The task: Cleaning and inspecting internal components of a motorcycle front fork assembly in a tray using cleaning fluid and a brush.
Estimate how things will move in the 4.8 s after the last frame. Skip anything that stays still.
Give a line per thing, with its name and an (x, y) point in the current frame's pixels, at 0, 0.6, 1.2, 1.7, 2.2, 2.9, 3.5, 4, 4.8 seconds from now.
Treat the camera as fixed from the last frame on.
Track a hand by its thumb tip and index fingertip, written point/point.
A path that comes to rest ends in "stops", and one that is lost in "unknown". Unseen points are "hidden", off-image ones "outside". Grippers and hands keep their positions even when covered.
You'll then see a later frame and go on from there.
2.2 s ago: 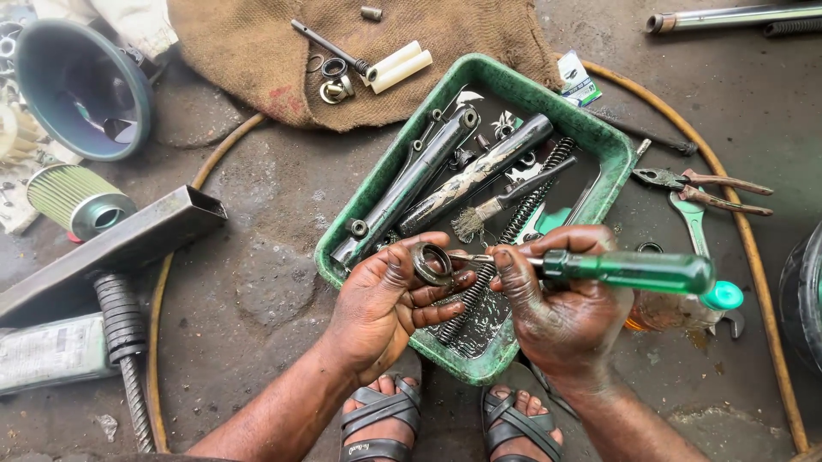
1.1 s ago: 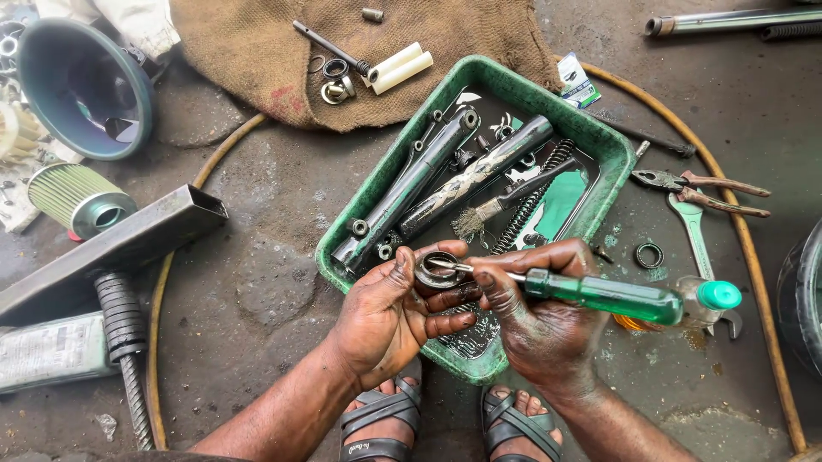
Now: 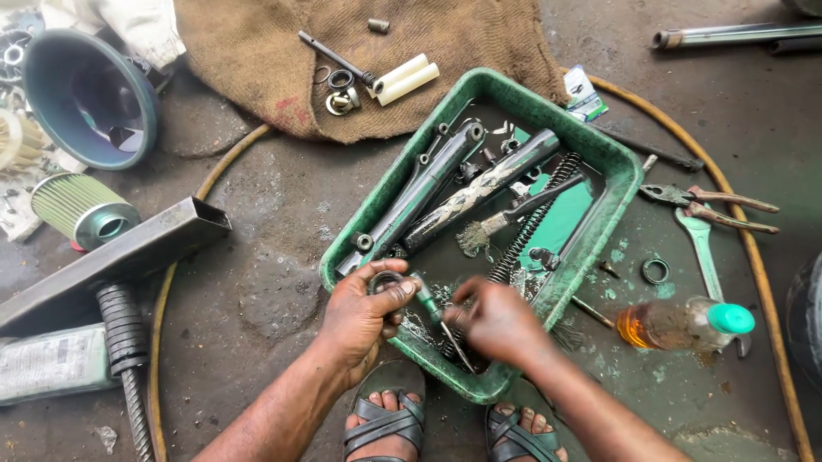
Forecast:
black ring-shaped fork oil seal: (387, 285) (457, 282) (447, 272) (429, 289) (435, 286) (419, 265) (400, 271) (409, 268) (416, 272)
green-handled screwdriver: (434, 312) hidden hidden (432, 329) stops
black-handled cleaning brush: (514, 213) (519, 199) (491, 246) (486, 240) (559, 285) (510, 267) (490, 292) (520, 268) (508, 290)
left hand: (411, 285)/(403, 268) (440, 269)/(465, 258) (430, 261)/(454, 249) (435, 274)/(441, 275) (443, 293)/(453, 262) (427, 274)/(428, 242) (397, 272)/(395, 250) (394, 259)/(403, 249) (394, 253)/(423, 247)
right hand: (442, 317)/(459, 305) (507, 215)/(516, 234) (485, 264)/(501, 259) (471, 284)/(474, 265) (467, 280)/(465, 266) (480, 266)/(477, 241) (452, 290)/(444, 277) (476, 269)/(472, 251) (456, 290)/(449, 271)

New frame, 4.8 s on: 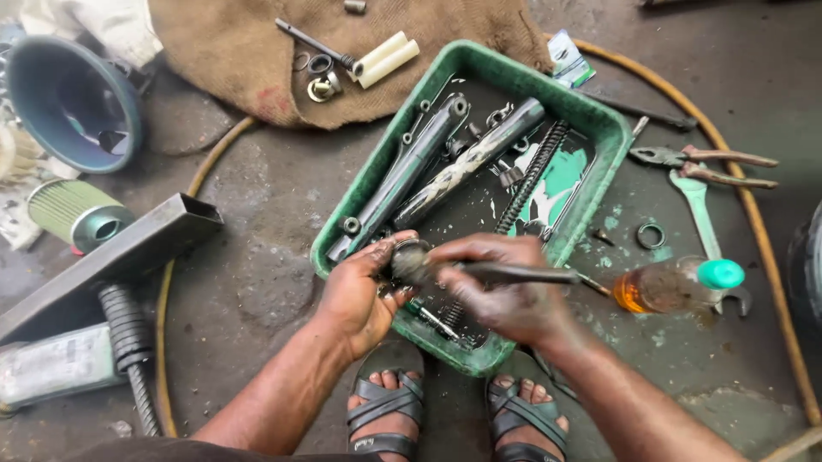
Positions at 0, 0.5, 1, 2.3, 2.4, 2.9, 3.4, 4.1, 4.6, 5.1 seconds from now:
green-handled screwdriver: (421, 311) (421, 311) (421, 311) (421, 311) (421, 311) (421, 311) (406, 307) (545, 234) (545, 298) (526, 333)
black-handled cleaning brush: (478, 271) (510, 260) (491, 292) (517, 255) (496, 268) (463, 286) stops
left hand: (385, 244)/(414, 237) (420, 266)/(429, 248) (420, 262)/(431, 240) (409, 265)/(412, 231) (408, 266)/(412, 233) (372, 238)/(408, 252) (405, 284)/(402, 241) (409, 260)/(421, 226) (385, 249)/(434, 239) (380, 245)/(448, 254)
right hand: (444, 277)/(436, 258) (477, 265)/(469, 251) (449, 293)/(440, 273) (471, 259)/(462, 248) (457, 270)/(448, 254) (480, 294)/(453, 278) (432, 320)/(427, 309) (503, 247)/(521, 224) (486, 277)/(513, 254) (473, 293)/(506, 278)

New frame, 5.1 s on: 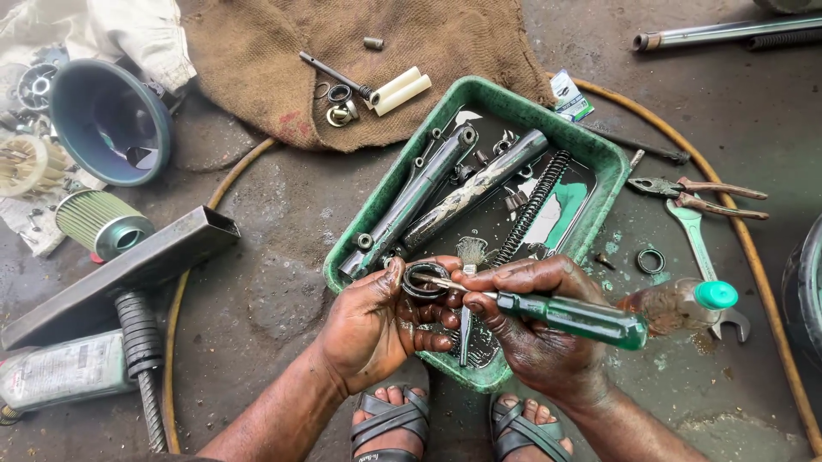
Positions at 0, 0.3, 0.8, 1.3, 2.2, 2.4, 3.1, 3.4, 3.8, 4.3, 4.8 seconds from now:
black ring-shaped fork oil seal: (425, 280) (427, 276) (443, 294) (456, 283) (461, 309) (459, 316) (458, 313) (457, 312) (436, 271) (396, 270) (417, 271)
green-handled screwdriver: (529, 305) (515, 300) (510, 309) (527, 291) (520, 256) (522, 262) (504, 257) (516, 247) (533, 230) (480, 240) (480, 240)
black-handled cleaning brush: (466, 308) (466, 308) (466, 308) (466, 308) (466, 308) (466, 308) (466, 308) (466, 308) (466, 308) (464, 287) (509, 248)
left hand: (389, 255)/(453, 266) (392, 256)/(444, 263) (415, 265)/(449, 266) (458, 289)/(466, 258) (460, 337)/(472, 290) (459, 328)/(466, 297) (422, 308)/(437, 280) (460, 349)/(463, 276) (446, 286)/(447, 251) (415, 262)/(418, 252) (400, 252)/(427, 253)
right hand: (477, 299)/(507, 285) (474, 293)/(495, 280) (476, 291)/(491, 280) (500, 274)/(511, 267) (494, 270)/(508, 251) (491, 267)/(512, 248) (470, 275)/(487, 257) (481, 267)/(496, 248) (519, 240)/(531, 220) (495, 304)/(449, 277) (498, 265)/(502, 254)

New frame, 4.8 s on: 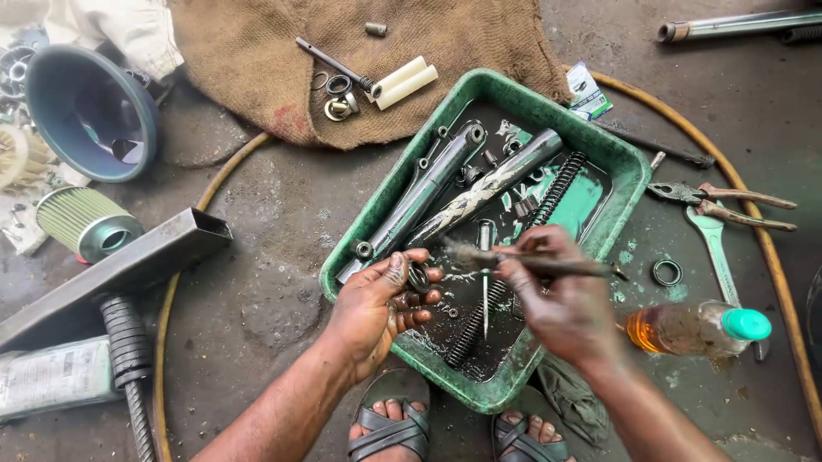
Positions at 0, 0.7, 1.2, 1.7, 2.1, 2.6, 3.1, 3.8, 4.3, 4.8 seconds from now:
black ring-shaped fork oil seal: (415, 276) (415, 279) (394, 281) (394, 281) (405, 286) (388, 275) (406, 279) (399, 270) (399, 271) (407, 277)
black-handled cleaning brush: (516, 262) (530, 272) (474, 296) (482, 282) (515, 274) (509, 280) (495, 292) (503, 288) (506, 284) (522, 307)
left hand: (398, 255)/(426, 256) (397, 251)/(425, 275) (416, 264)/(414, 268) (425, 300)/(425, 277) (414, 285)/(414, 273) (408, 284)/(405, 261) (433, 307)/(433, 269) (417, 285)/(417, 267) (409, 275)/(415, 257) (407, 261)/(434, 281)
right hand: (501, 272)/(505, 260) (504, 266)/(497, 260) (467, 286)/(457, 273) (459, 290)/(451, 274) (487, 273)/(481, 260) (484, 282)/(474, 266) (478, 292)/(467, 281) (478, 291)/(467, 281) (479, 293)/(471, 276) (484, 299)/(471, 276)

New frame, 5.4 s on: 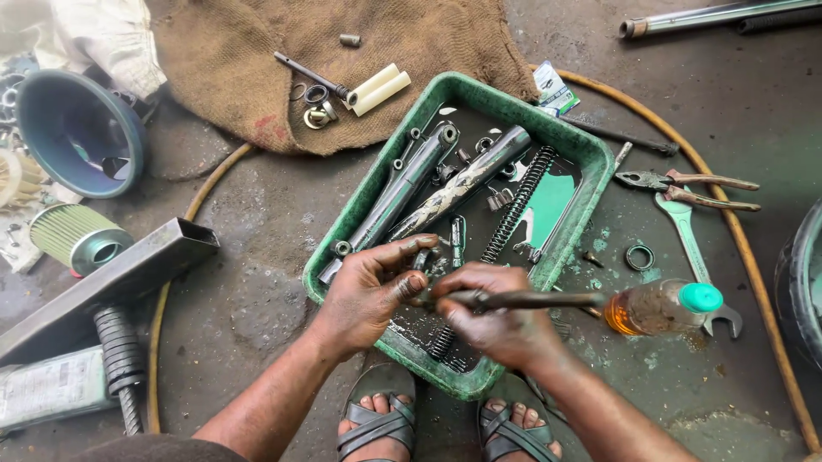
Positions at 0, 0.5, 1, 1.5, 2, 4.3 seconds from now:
black ring-shaped fork oil seal: (421, 263) (428, 274) (434, 277) (420, 269) (404, 279) hidden
black-handled cleaning brush: (495, 300) (495, 306) (511, 306) (476, 272) (526, 258) (480, 273)
left hand: (427, 280)/(436, 247) (436, 297)/(441, 253) (441, 309)/(442, 256) (425, 286)/(426, 248) (383, 249)/(420, 271) (382, 256)/(393, 256)
right hand: (443, 313)/(437, 309) (443, 298)/(442, 281) (450, 274)/(452, 261) (452, 284)/(452, 250) (478, 261)/(468, 251) (480, 279)/(472, 278)

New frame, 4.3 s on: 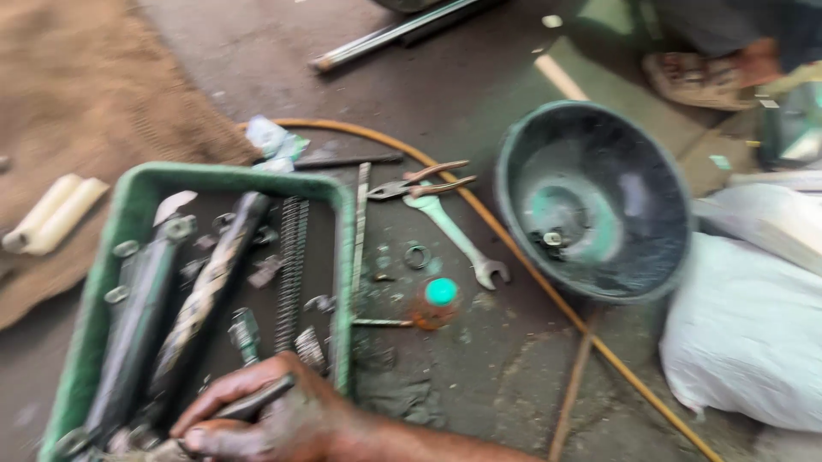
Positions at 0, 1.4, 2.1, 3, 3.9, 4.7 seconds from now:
black ring-shaped fork oil seal: hidden (171, 452) (127, 460) (136, 461) (152, 450) outside
green-handled screwdriver: (187, 401) (187, 401) (187, 401) (214, 362) outside outside
black-handled cleaning brush: (212, 421) (247, 377) outside stops
left hand: (150, 430)/(170, 416) (146, 447)/(155, 417) (128, 454)/(135, 425) outside/(148, 424) (101, 461)/(157, 417) (119, 448)/(175, 457)
right hand: (203, 436)/(203, 434) (249, 384)/(238, 371) (254, 418)/(241, 397) (258, 359)/(267, 359) (186, 431)/(187, 410) outside/(176, 456)

